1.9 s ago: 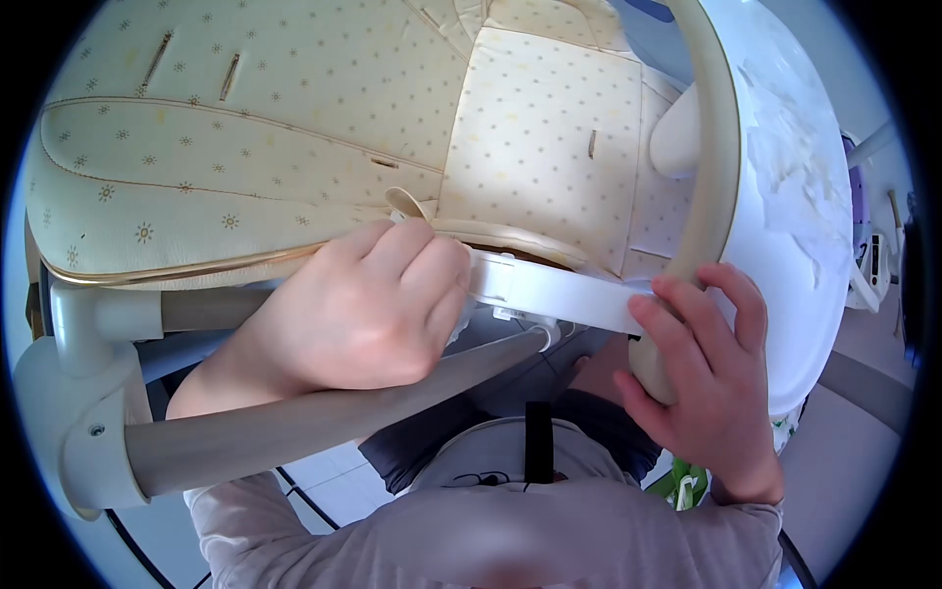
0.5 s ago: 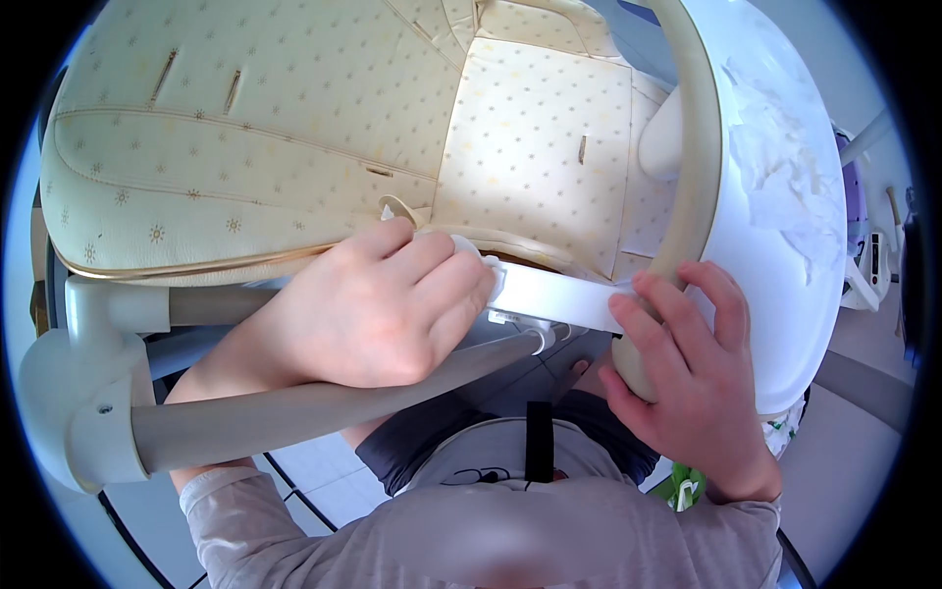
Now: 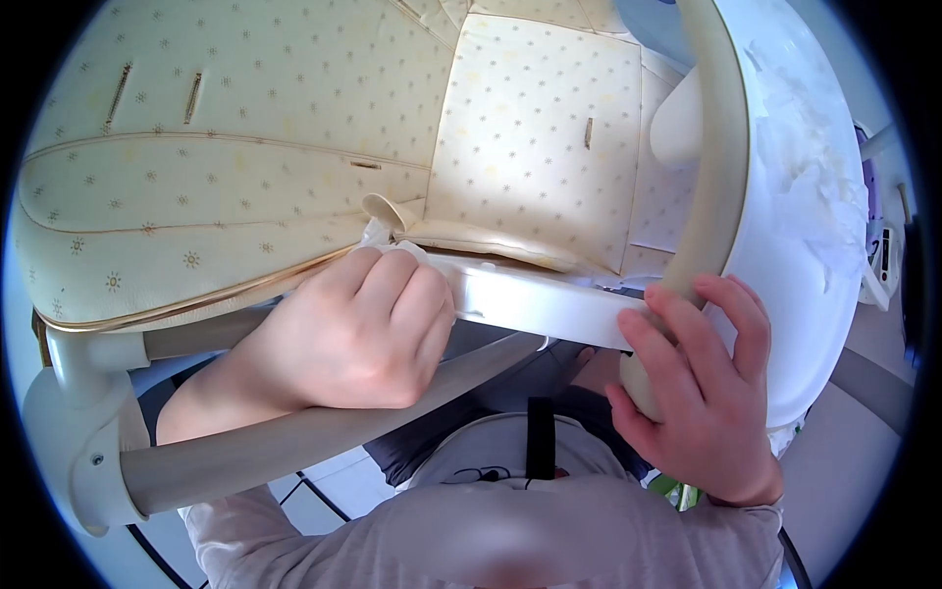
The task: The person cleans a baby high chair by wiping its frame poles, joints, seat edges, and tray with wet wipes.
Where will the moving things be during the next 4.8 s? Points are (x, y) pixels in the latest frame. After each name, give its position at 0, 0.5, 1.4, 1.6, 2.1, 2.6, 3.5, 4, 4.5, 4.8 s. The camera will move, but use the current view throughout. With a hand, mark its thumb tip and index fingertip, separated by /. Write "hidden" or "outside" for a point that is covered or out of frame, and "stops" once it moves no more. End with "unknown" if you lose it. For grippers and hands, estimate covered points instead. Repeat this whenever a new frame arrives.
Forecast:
white wet wipe: (395, 246) (421, 245) (408, 259) (406, 260) (409, 255) (408, 259) (413, 258) (376, 242) (406, 335) (360, 356)
cream and white baby high chair: (478, 199) (472, 199) (480, 199) (477, 201) (479, 195) (477, 197) (484, 192) (461, 200) (427, 203) (408, 209)
left hand: (402, 336)/(407, 293) (422, 336)/(454, 278) (433, 327)/(454, 278) (432, 327)/(458, 276) (434, 322)/(452, 276) (435, 326)/(438, 280) (442, 321)/(448, 275) (419, 335)/(424, 266) (373, 355)/(395, 350) (349, 345)/(330, 334)

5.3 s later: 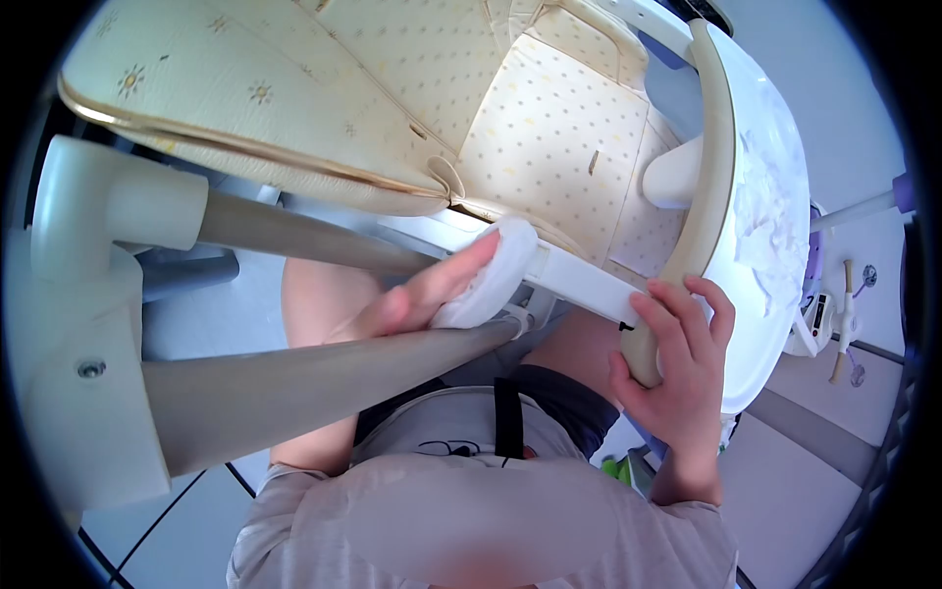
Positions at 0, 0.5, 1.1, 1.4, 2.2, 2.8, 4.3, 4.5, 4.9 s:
white wet wipe: (495, 277) (480, 296) (518, 420) (525, 266) (468, 292) (495, 298) (407, 259) (400, 251) (428, 274)
cream and white baby high chair: (493, 177) (496, 182) (500, 188) (494, 185) (529, 211) (490, 187) (490, 180) (490, 174) (493, 181)
left hand: (397, 279)/(483, 234) (412, 283)/(464, 269) (437, 486)/(478, 462) (433, 374)/(420, 348) (433, 375)/(411, 319) (416, 258)/(421, 255) (414, 248)/(421, 254) (397, 219)/(402, 214) (373, 246)/(368, 232)

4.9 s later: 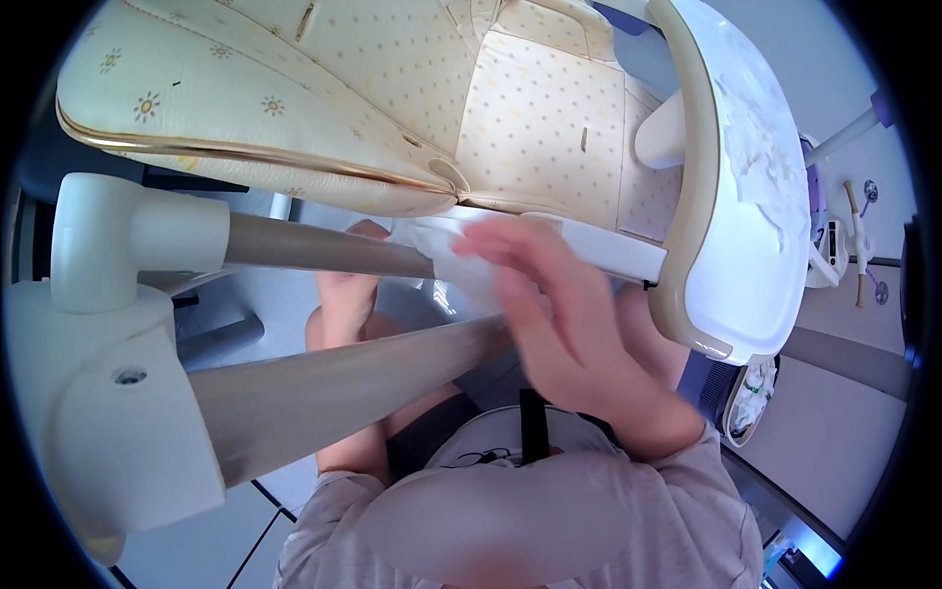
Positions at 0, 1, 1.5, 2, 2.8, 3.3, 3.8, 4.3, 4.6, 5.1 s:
white wet wipe: (453, 259) (523, 295) (512, 297) (556, 297) (623, 349) (538, 338) (592, 316) (595, 294) (547, 292) (547, 284)
cream and white baby high chair: (493, 174) (489, 190) (489, 190) (489, 190) (489, 190) (489, 190) (510, 188) stops
left hand: (391, 259)/(383, 246) (446, 276)/(452, 279) (442, 273)/(461, 271) (464, 291)/(463, 287) (416, 287)/(417, 282) (473, 397)/(439, 338) (530, 383)/(468, 354) (523, 365)/(457, 340) (516, 361)/(461, 326) (510, 362)/(459, 327)
right hand: (499, 270)/(468, 251) (565, 285)/(551, 287) (544, 291)/(536, 306) (604, 288)/(591, 272) (689, 340)/(663, 321) (514, 380)/(529, 344) (589, 318)/(595, 312) (619, 283)/(625, 263) (552, 310)/(548, 289) (560, 291)/(551, 290)

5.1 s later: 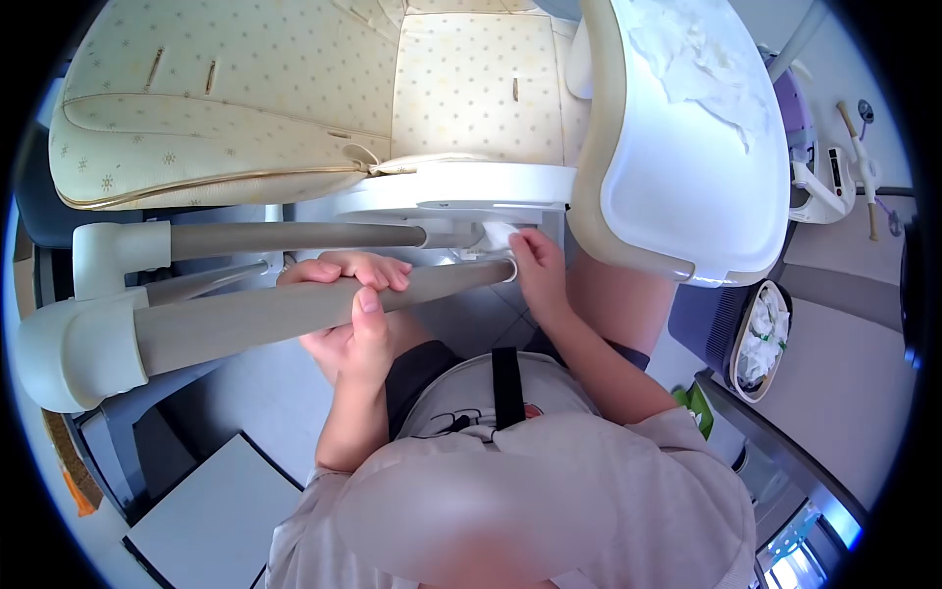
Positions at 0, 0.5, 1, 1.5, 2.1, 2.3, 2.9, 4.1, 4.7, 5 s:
white wet wipe: (499, 236) (461, 258) (453, 245) (482, 241) (400, 277) (341, 241) (335, 199) (409, 107) outside (307, 61)
cream and white baby high chair: (430, 141) (433, 142) (433, 142) (418, 143) (427, 143) (443, 145) (510, 15) outside outside (478, 7)
left hand: (370, 290)/(328, 264) (358, 284)/(313, 265) (356, 284)/(308, 263) (361, 299)/(323, 261) (308, 274)/(355, 269) (279, 250)/(304, 221) (402, 246)/(369, 187) (422, 123)/(408, 104) outside (294, 53)/(310, 45)
right hand: (512, 240)/(505, 241) (467, 244)/(462, 239) (476, 246)/(464, 241) (496, 236)/(491, 237) (409, 321)/(405, 296) (354, 277)/(351, 209) (481, 208)/(528, 149) (535, 137)/(537, 117) (494, 158)/(508, 124) (385, 170)/(395, 84)

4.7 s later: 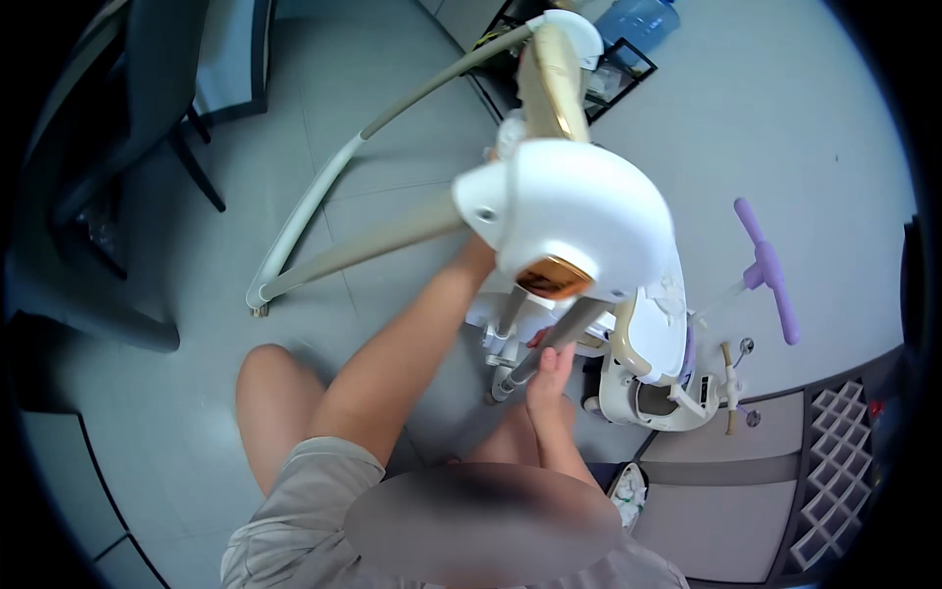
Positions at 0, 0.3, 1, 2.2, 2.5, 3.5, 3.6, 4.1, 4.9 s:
white wet wipe: (509, 133) (479, 222) (433, 364) (408, 284) (411, 324) (409, 299) (394, 300) (393, 305) (414, 345)
cream and white baby high chair: (567, 250) (534, 233) (493, 222) (478, 253) (473, 240) stops
left hand: (538, 173)/(534, 160) (443, 188)/(445, 186) (405, 339)/(398, 339) (412, 199)/(408, 193) (399, 195)/(394, 195) (402, 196)/(400, 193) (402, 196)/(400, 193) (405, 197)/(403, 190) (406, 199)/(405, 188)
right hand: (551, 349)/(546, 330) (473, 321)/(511, 277) (459, 360)/(463, 346) (426, 293)/(425, 284) (411, 325)/(410, 316) (410, 311)/(408, 297) (397, 308)/(393, 294) (386, 317)/(384, 301) (421, 323)/(421, 317)

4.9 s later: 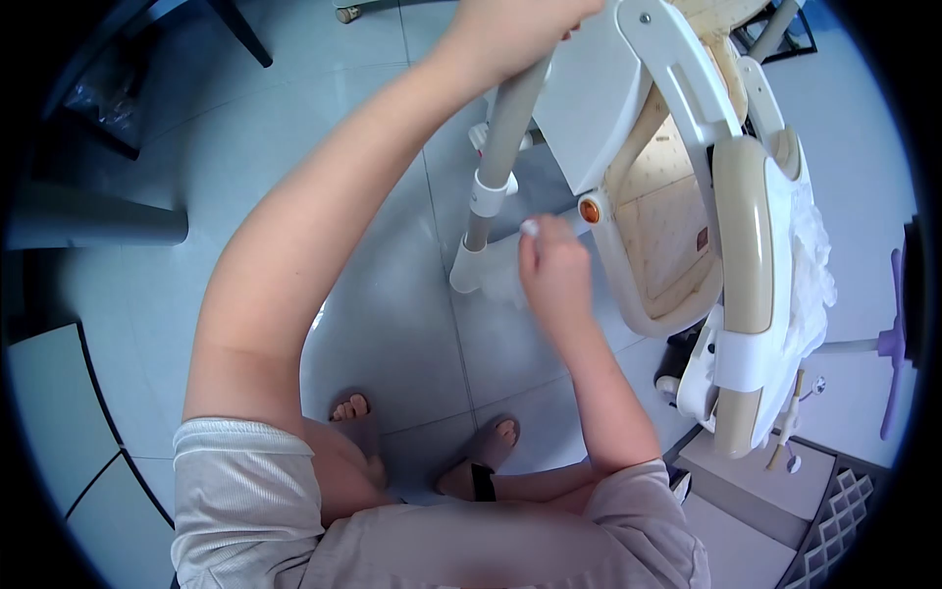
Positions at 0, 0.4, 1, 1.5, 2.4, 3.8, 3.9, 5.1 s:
white wet wipe: (511, 269) (470, 255) (483, 252) hidden hidden (636, 159) (608, 159) (728, 167)
cream and white baby high chair: (655, 125) (657, 145) (655, 156) (637, 146) (488, 47) (466, 56) (450, 47) (472, 115)
left hand: outside outside (528, 89)/(505, 34) (489, 88)/(480, 33) (178, 193)/(191, 174) (49, 379)/(75, 326) (48, 368)/(72, 314) (37, 281)/(79, 228)
right hand: (530, 236)/(531, 226) (457, 266)/(458, 260) (467, 262)/(476, 240) (579, 231)/(585, 209) (480, 271)/(480, 248) (621, 136)/(671, 142) (587, 151)/(634, 149) (723, 137)/(717, 117)

